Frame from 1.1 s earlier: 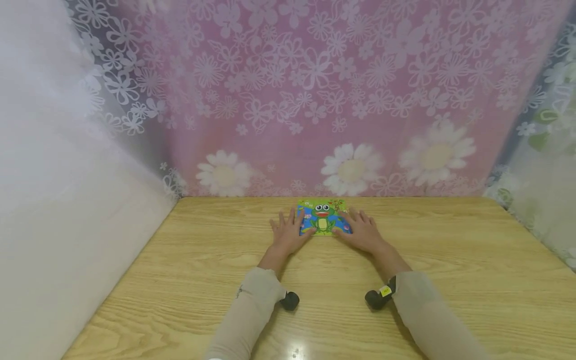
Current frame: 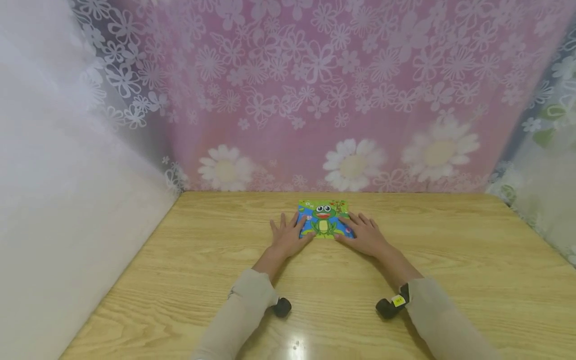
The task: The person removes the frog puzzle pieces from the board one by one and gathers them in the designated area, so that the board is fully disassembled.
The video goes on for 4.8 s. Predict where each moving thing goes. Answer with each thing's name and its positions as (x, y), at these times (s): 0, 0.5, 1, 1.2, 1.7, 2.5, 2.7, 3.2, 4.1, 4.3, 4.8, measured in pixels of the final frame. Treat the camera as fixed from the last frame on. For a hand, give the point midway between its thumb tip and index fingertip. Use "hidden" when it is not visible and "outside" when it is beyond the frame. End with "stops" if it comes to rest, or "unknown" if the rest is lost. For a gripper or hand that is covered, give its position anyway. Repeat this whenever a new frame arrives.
frog puzzle board: (324, 220) (323, 227) (321, 234) (320, 238) (320, 244) (313, 256) (312, 259) (308, 264) stops
green and blue corner puzzle piece: (307, 207) (305, 214) (303, 220) (303, 224) (302, 229) (294, 239) (293, 241) (289, 246) stops
puzzle piece with frog eyes: (323, 209) (322, 215) (320, 222) (320, 225) (319, 230) (313, 240) (312, 242) (308, 248) stops
puzzle piece with apple tree: (338, 207) (338, 213) (338, 220) (338, 223) (337, 229) (331, 239) (330, 241) (327, 246) hidden hidden (330, 246)
blue puzzle piece with pink lotus: (308, 218) (306, 225) (304, 232) (304, 236) (302, 242) (296, 252) (295, 255) (291, 261) stops

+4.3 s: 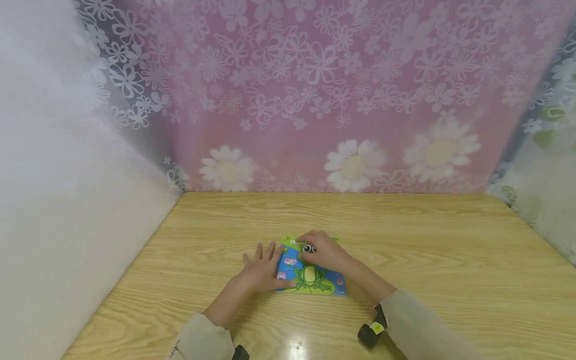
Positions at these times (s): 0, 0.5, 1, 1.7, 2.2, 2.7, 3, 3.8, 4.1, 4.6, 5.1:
green and blue corner puzzle piece: (291, 247) (291, 247) (290, 246) (291, 245) (293, 244) (294, 245) (301, 244) (347, 242) (354, 245) stops
right hand: (303, 248) (298, 243) (298, 242) (298, 243) (298, 244) (298, 244) (306, 241) (354, 239) (362, 242) stops

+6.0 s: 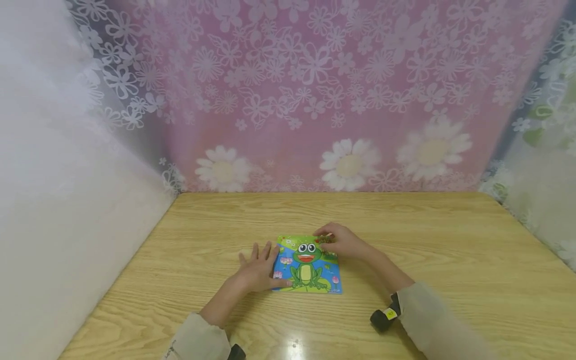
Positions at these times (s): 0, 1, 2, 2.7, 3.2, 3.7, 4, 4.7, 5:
puzzle piece with frog eyes: (307, 247) (304, 246) (306, 246) (314, 244) (342, 241) (368, 241) (376, 242) stops
right hand: (323, 240) (311, 241) (311, 245) (320, 241) (347, 239) (374, 239) (383, 240) stops

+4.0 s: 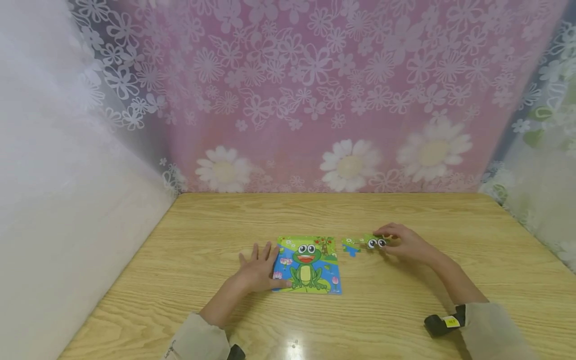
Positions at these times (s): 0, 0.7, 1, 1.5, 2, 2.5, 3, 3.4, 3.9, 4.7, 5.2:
puzzle piece with apple tree: (325, 246) (325, 246) (325, 246) (325, 246) (325, 246) (325, 246) (323, 246) (324, 246) (326, 245) (326, 244) (348, 239)
right hand: (383, 241) (383, 244) (384, 243) (384, 243) (370, 238) (336, 241) (328, 243) (328, 243) (328, 247) (328, 245) (352, 238)

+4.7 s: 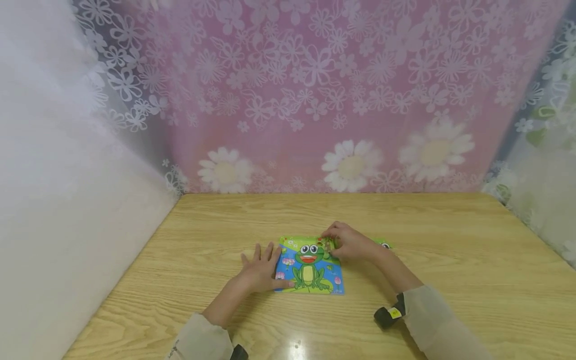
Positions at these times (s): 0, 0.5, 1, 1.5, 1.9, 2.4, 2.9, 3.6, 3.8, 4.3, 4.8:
puzzle piece with apple tree: (328, 244) (350, 240) (382, 239) (404, 240) (407, 246) stops
right hand: (330, 245) (354, 238) (387, 236) (408, 238) (413, 242) (411, 243) (410, 243) (398, 236) (384, 236) (343, 241) (308, 247)

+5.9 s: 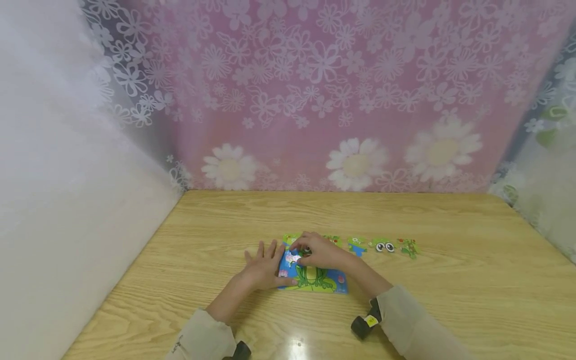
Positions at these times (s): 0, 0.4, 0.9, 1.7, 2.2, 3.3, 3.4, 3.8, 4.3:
blue puzzle piece with pink lotus: (293, 258) (294, 259) (294, 258) (323, 253) (350, 254) (361, 267) stops
right hand: (299, 256) (298, 259) (299, 259) (328, 253) (355, 255) (367, 270) stops

